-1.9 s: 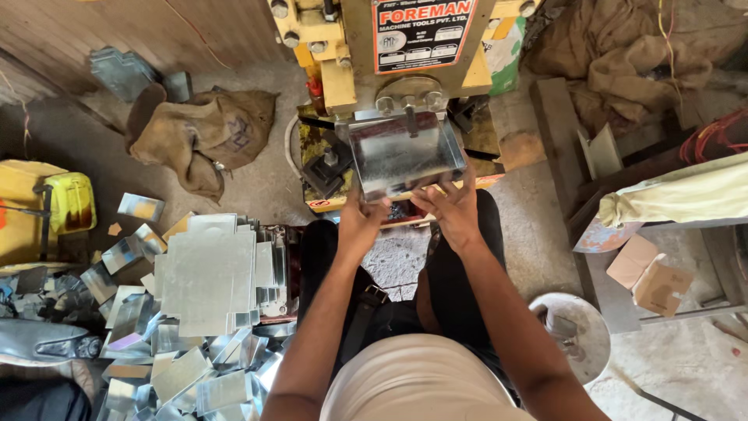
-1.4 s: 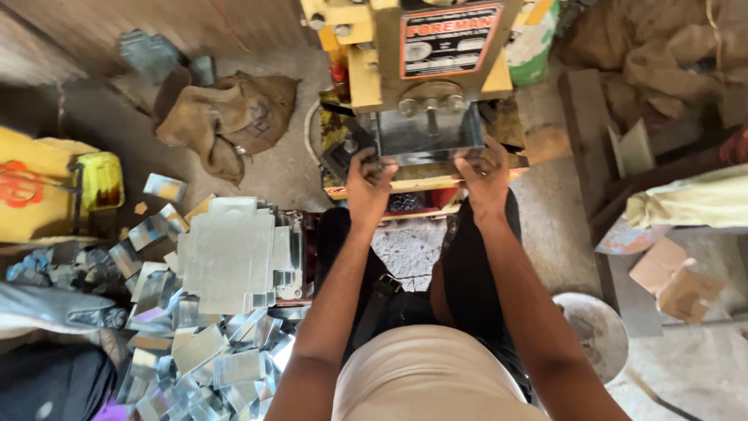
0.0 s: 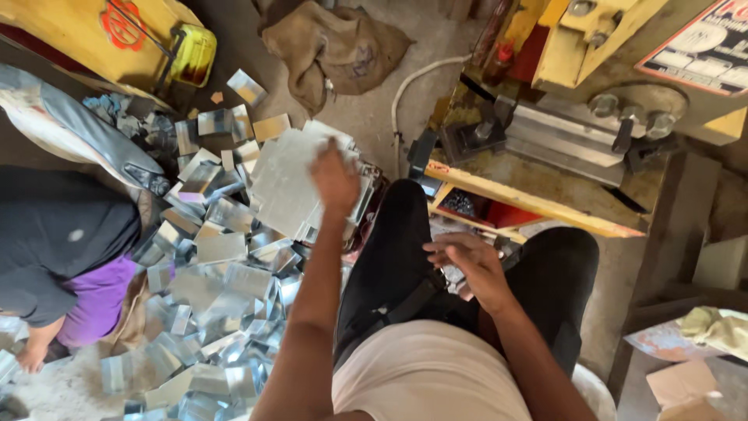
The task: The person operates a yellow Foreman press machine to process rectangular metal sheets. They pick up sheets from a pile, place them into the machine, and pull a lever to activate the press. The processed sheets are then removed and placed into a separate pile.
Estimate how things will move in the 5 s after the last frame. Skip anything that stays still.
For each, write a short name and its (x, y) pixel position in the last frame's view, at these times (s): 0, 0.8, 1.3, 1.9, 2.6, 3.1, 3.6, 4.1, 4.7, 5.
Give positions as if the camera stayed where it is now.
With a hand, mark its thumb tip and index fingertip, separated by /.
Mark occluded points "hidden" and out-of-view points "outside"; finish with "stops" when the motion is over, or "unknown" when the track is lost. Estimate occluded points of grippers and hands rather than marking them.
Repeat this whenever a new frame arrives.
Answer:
notched metal sheet: (298, 181) (328, 149) (590, 210) (620, 192) (642, 191) (573, 194) (610, 182) (621, 177) (596, 176) (596, 174)
left hand: (354, 161)/(332, 141) (345, 165)/(334, 166) (493, 182)/(491, 181) (502, 182)/(505, 183) (488, 187)/(515, 196) (500, 198)/(496, 184) (491, 189)/(498, 188) (479, 163)/(505, 194) (508, 182)/(512, 173) (504, 220)/(508, 221)
right hand: (452, 248)/(439, 241) (531, 259)/(521, 249) (579, 249)/(588, 227) (624, 223)/(617, 206) (627, 219)/(621, 209) (618, 252)/(637, 235) (607, 227)/(603, 217) (639, 195)/(601, 181) (550, 215)/(533, 214) (551, 211)/(538, 211)

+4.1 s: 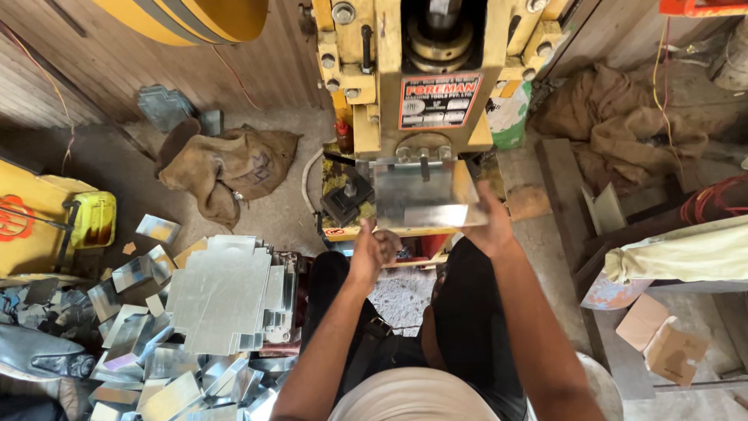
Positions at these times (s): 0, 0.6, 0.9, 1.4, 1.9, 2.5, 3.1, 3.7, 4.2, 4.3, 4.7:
notched metal sheet: (428, 195) (422, 198) (423, 196) (419, 186) (425, 187) (428, 176) (438, 203) (203, 344) hidden hidden hidden
notched metal sheet: (220, 294) (220, 294) (220, 294) (220, 294) (220, 294) (220, 294) (220, 294) (220, 294) (177, 328) (171, 342) (272, 285)
left hand: (360, 218)/(395, 231) (393, 221)/(393, 212) (403, 253)/(411, 252) (415, 208)/(413, 228) (388, 224)/(385, 211) (394, 207)/(378, 194) (403, 245)/(391, 216) (309, 263)/(307, 262) (175, 309)/(128, 332) (153, 325)/(122, 348) (234, 286)/(224, 284)
right hand: (485, 188)/(458, 189) (436, 233)/(425, 236) (438, 228)/(431, 231) (487, 223)/(453, 226) (456, 216)/(469, 189) (458, 203)/(475, 182) (491, 208)/(478, 202) (355, 309)/(344, 301) (424, 291)/(412, 286) (441, 287)/(428, 281) (429, 284)/(423, 263)

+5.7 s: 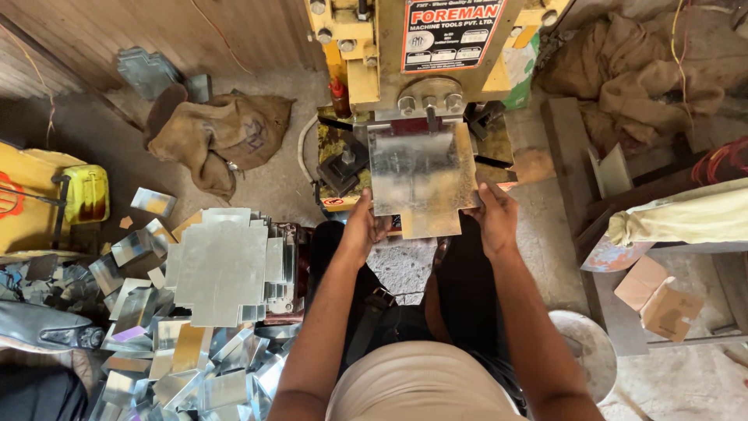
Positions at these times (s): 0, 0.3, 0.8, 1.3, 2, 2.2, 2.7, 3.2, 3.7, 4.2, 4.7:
notched metal sheet: (423, 179) (422, 182) (430, 172) (430, 189) (414, 177) (417, 176) (427, 151) (448, 171) (419, 171) stops
left hand: (367, 190)/(389, 199) (353, 191)/(382, 193) (360, 197)/(384, 184) (392, 200)/(391, 198) (372, 220)/(378, 221) (368, 215)/(378, 216) (342, 210)/(373, 211) (383, 204)/(400, 206) (385, 209)/(382, 202) (404, 245)/(405, 236) (411, 193)/(415, 209)
right hand: (483, 186)/(472, 179) (493, 184)/(473, 180) (484, 173)/(473, 164) (508, 223)/(505, 210) (470, 203)/(468, 189) (482, 192)/(467, 191) (510, 176)/(478, 169) (468, 204)/(480, 184) (434, 210)/(427, 216) (440, 205)/(432, 209) (497, 199)/(454, 201)

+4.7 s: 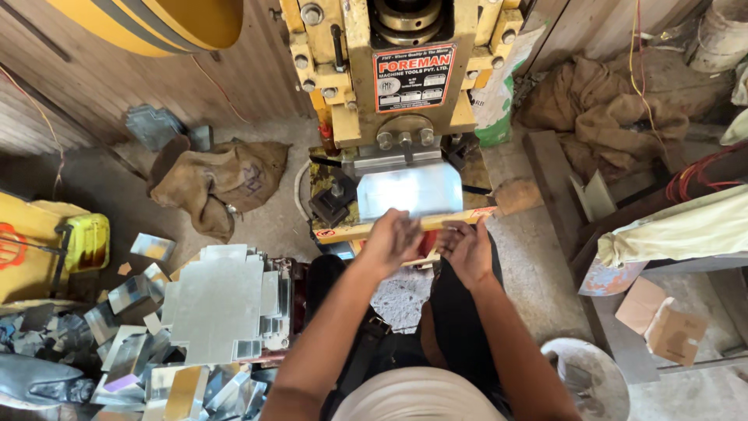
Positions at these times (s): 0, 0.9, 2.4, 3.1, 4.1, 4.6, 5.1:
notched metal sheet: (409, 192) (408, 172) (264, 306) hidden hidden hidden hidden
notched metal sheet: (216, 304) (216, 304) (216, 304) (180, 322) (417, 229) (416, 215) (418, 212)
left hand: (403, 215)/(407, 230) (375, 206)/(361, 184) (360, 290)/(358, 279) (187, 313)/(133, 330) (377, 242)/(379, 241) (375, 230)/(378, 231) (354, 229)/(379, 235)
right hand: (485, 217)/(445, 221) (435, 196)/(452, 170) (330, 301)/(319, 312) (415, 286)/(403, 282) (460, 239)/(469, 217) (462, 223)/(460, 211) (489, 214)/(465, 207)

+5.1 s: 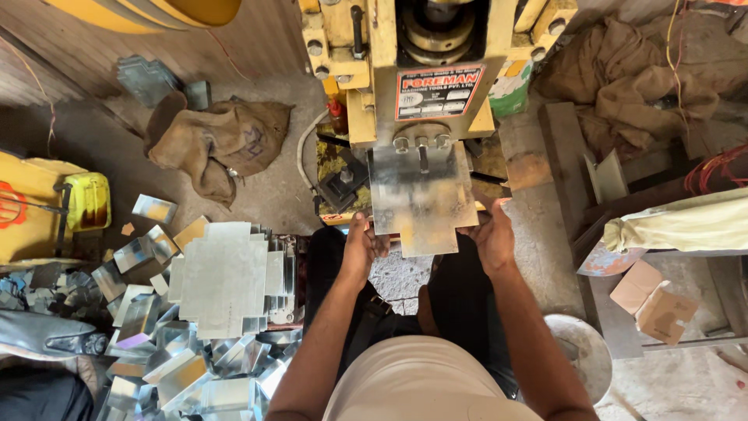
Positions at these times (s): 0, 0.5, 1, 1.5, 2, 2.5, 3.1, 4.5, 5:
notched metal sheet: (423, 198) (449, 190) (425, 198) (427, 193) (423, 192) (418, 187) (419, 185) (435, 231) (426, 169)
left hand: (356, 215)/(382, 221) (367, 229)/(403, 211) (395, 226)/(394, 214) (385, 237)/(391, 233) (364, 223)/(386, 227) (364, 219)/(397, 228) (386, 215)/(381, 200) (387, 211)/(411, 225) (394, 211)/(377, 189)
right hand: (499, 204)/(474, 195) (491, 200)/(480, 190) (507, 227)/(507, 215) (481, 229)/(473, 216) (498, 215)/(470, 209) (481, 180)/(457, 181) (431, 218)/(419, 224) (484, 198)/(461, 189) (450, 205)/(477, 173)

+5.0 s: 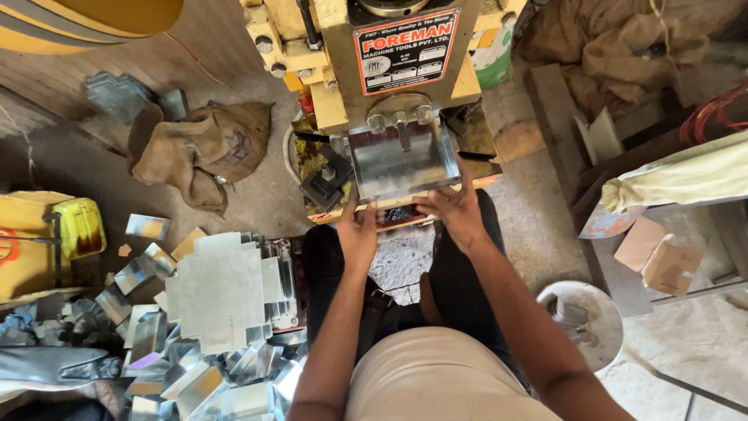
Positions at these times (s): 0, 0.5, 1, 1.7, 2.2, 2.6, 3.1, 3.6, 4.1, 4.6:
notched metal sheet: (403, 160) (413, 156) (410, 166) (421, 200) (431, 295) (381, 256) (267, 299) outside hidden hidden
notched metal sheet: (217, 292) (217, 292) (217, 292) (217, 292) (217, 292) (217, 292) (217, 292) (217, 292) (158, 312) (177, 324)
left hand: (375, 206)/(356, 186) (376, 190)/(355, 173) (374, 202)/(352, 189) (402, 247)/(383, 226) (396, 300)/(393, 288) (353, 271)/(352, 278) (247, 334)/(246, 337) (194, 365)/(190, 357) (175, 283)/(128, 296) (174, 310)/(161, 331)
right hand: (430, 195)/(455, 159) (444, 185)/(464, 164) (438, 188)/(454, 165) (468, 198)/(472, 193) (461, 283)/(465, 263) (434, 258)/(441, 232) (326, 320)/(314, 283) (349, 298)/(340, 284) (401, 273)/(393, 265) (418, 263)/(411, 251)

